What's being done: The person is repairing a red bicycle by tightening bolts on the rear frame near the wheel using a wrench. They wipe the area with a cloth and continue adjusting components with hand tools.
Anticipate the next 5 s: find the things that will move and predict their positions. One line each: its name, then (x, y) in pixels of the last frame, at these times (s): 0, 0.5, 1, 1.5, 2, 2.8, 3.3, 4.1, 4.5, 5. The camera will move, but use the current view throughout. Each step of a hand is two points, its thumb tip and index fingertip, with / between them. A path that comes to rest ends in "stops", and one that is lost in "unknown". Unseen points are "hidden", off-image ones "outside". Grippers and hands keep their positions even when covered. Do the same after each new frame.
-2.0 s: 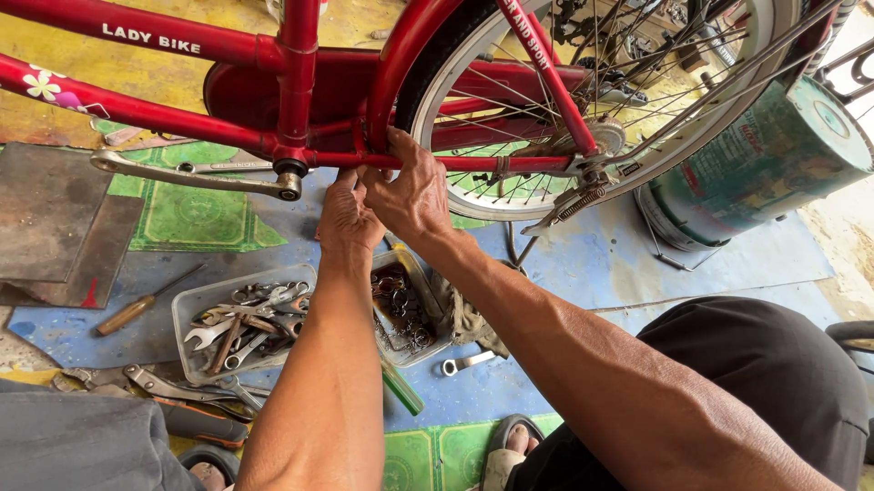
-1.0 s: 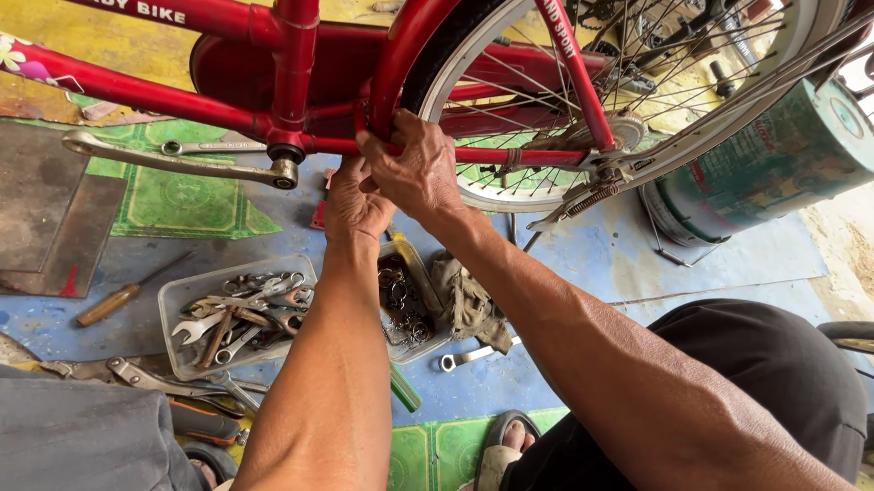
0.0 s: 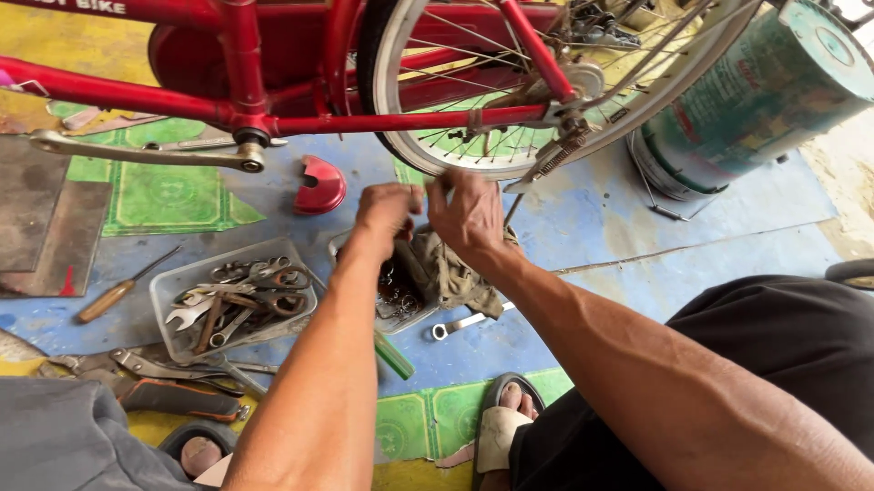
dirty olive-brown cloth: (457, 280) (474, 275) (481, 249) (493, 279) (502, 288) (508, 290) (500, 274) stops
left hand: (419, 190)/(425, 189) (479, 200)/(468, 213) (476, 174)/(487, 184) (499, 193)/(513, 221) (519, 220)/(526, 232) (495, 230)/(484, 243) (428, 214)/(420, 226) (280, 222)/(280, 239) (281, 227)/(279, 246) (306, 238)/(303, 259)
right hand: (430, 181)/(439, 192) (473, 207)/(493, 223) (488, 186)/(478, 197) (520, 205)/(521, 223) (525, 217)/(525, 232) (501, 229)/(509, 223) (417, 224)/(431, 217) (289, 293)/(308, 289) (261, 397)/(254, 368) (240, 417)/(236, 392)

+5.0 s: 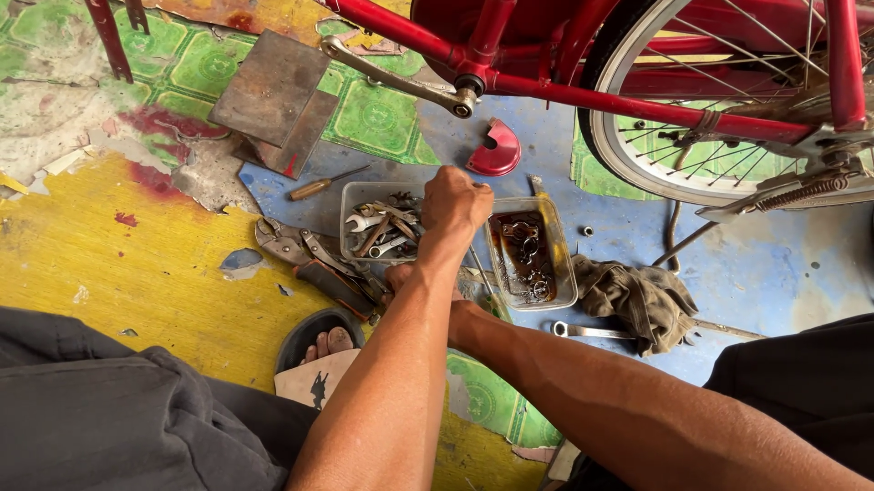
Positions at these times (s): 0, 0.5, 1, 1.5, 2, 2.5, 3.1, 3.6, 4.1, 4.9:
small open-end wrench: hidden hidden hidden (547, 124) (568, 118) hidden hidden (569, 147) (542, 123) (539, 114)
left hand: (485, 186)/(476, 204) (494, 186)/(484, 192) (519, 136)/(521, 140) (539, 88)/(536, 87) (558, 86)/(559, 85) (553, 82)/(557, 84) (548, 84)/(549, 82) (545, 84)/(553, 83) (548, 87)/(545, 86) (536, 94)/(534, 95)
right hand: (379, 316)/(381, 296) (373, 319)/(373, 304) (518, 171)/(517, 170) (557, 137)/(552, 138) (580, 116)/(566, 117) (572, 107)/(563, 97) (576, 105)/(566, 106) (577, 113)/(567, 120) (550, 140)/(542, 140) (546, 116)/(536, 118)

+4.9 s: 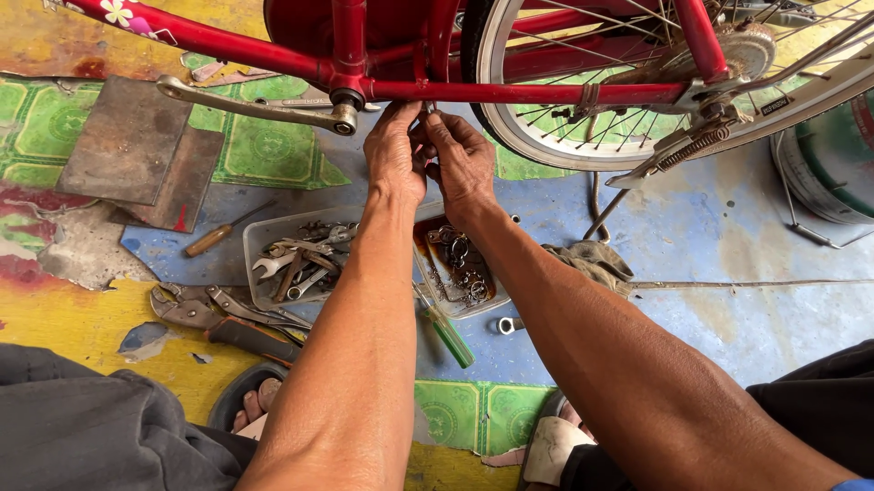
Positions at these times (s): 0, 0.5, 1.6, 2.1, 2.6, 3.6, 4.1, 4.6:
small open-end wrench: (427, 117) (431, 117) (431, 114) (434, 116) (438, 140) stops
right hand: (431, 119)/(424, 122) (435, 121)/(427, 128) (431, 119)/(423, 121) (435, 123)/(431, 119) (457, 119)/(455, 133) (365, 350)/(359, 352) (348, 361)/(338, 363) (349, 356)/(337, 356)

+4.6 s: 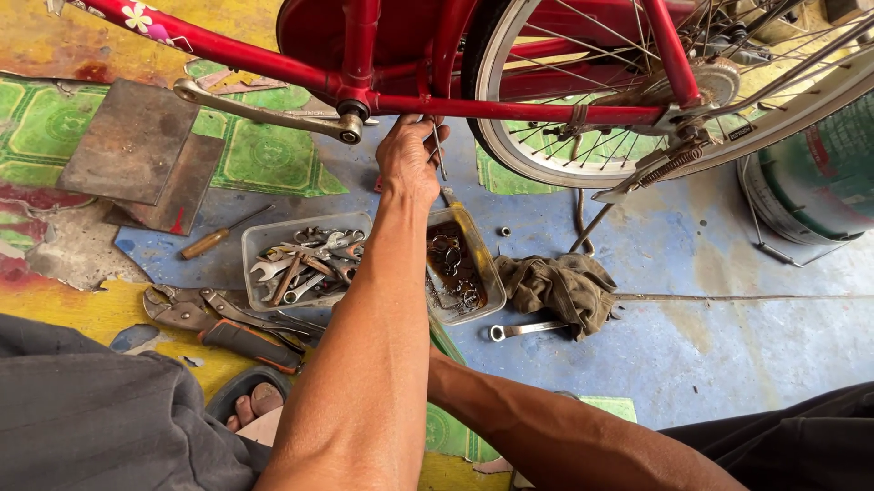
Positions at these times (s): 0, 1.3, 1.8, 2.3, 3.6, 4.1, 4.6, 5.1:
small ring-end combination wrench: hidden (488, 137) (481, 136) (480, 142) (471, 139) (465, 137) (458, 132) (461, 143)
right hand: (345, 360)/(332, 361) (503, 144)/(494, 152) (491, 140)/(480, 143) (491, 146)/(477, 150) (483, 140)/(474, 148) (469, 133)/(473, 140) (463, 128)/(469, 138) (473, 151)/(466, 164)

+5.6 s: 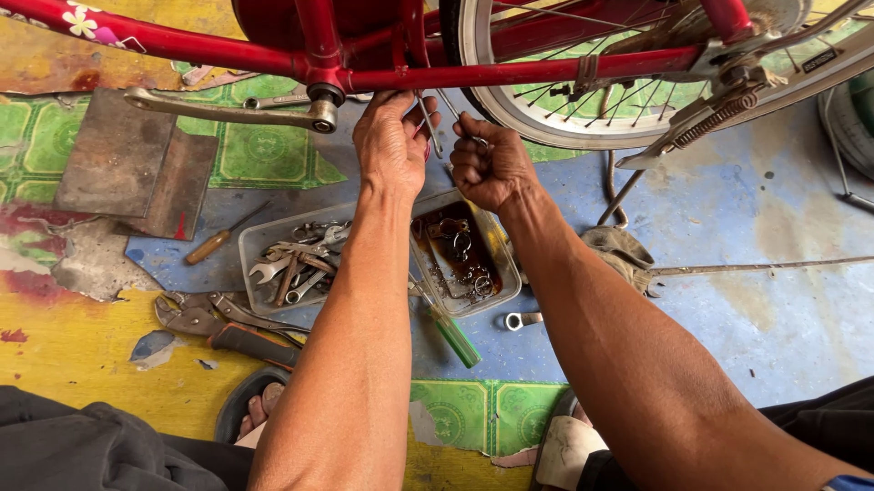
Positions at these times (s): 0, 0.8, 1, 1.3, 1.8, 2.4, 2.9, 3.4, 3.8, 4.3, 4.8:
right hand: (466, 114)/(465, 128) (462, 122)/(456, 139) (467, 120)/(461, 138) (466, 122)/(458, 138) (462, 111)/(455, 130) (462, 117)/(455, 140) (462, 116)/(460, 136) (483, 131)/(474, 142) (469, 105)/(464, 119) (456, 96)/(451, 97) (445, 86)/(440, 91)

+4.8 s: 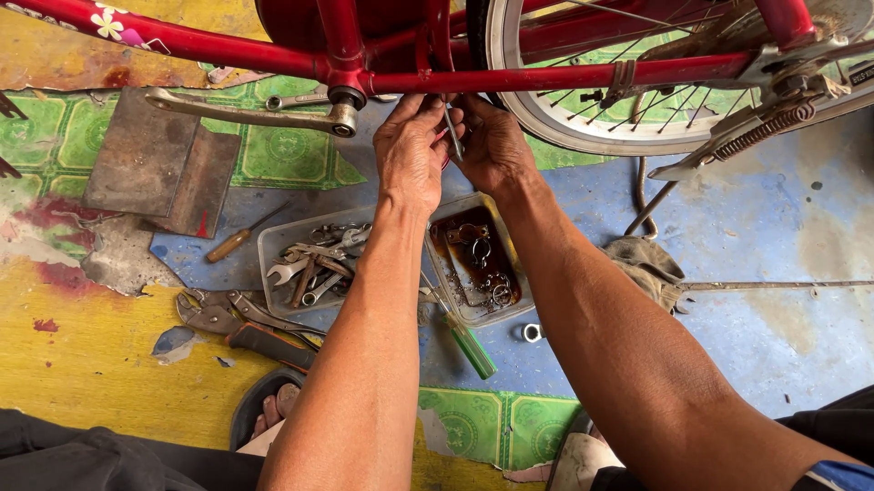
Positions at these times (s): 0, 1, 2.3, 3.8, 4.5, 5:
small ring-end combination wrench: (471, 109) (468, 121) (469, 142) (471, 105) (470, 125) (471, 139)
right hand: (468, 90)/(463, 94) (481, 117)/(466, 138) (481, 135)/(488, 188) (478, 101)/(479, 106) (476, 116)/(474, 133) (479, 135)/(478, 155)

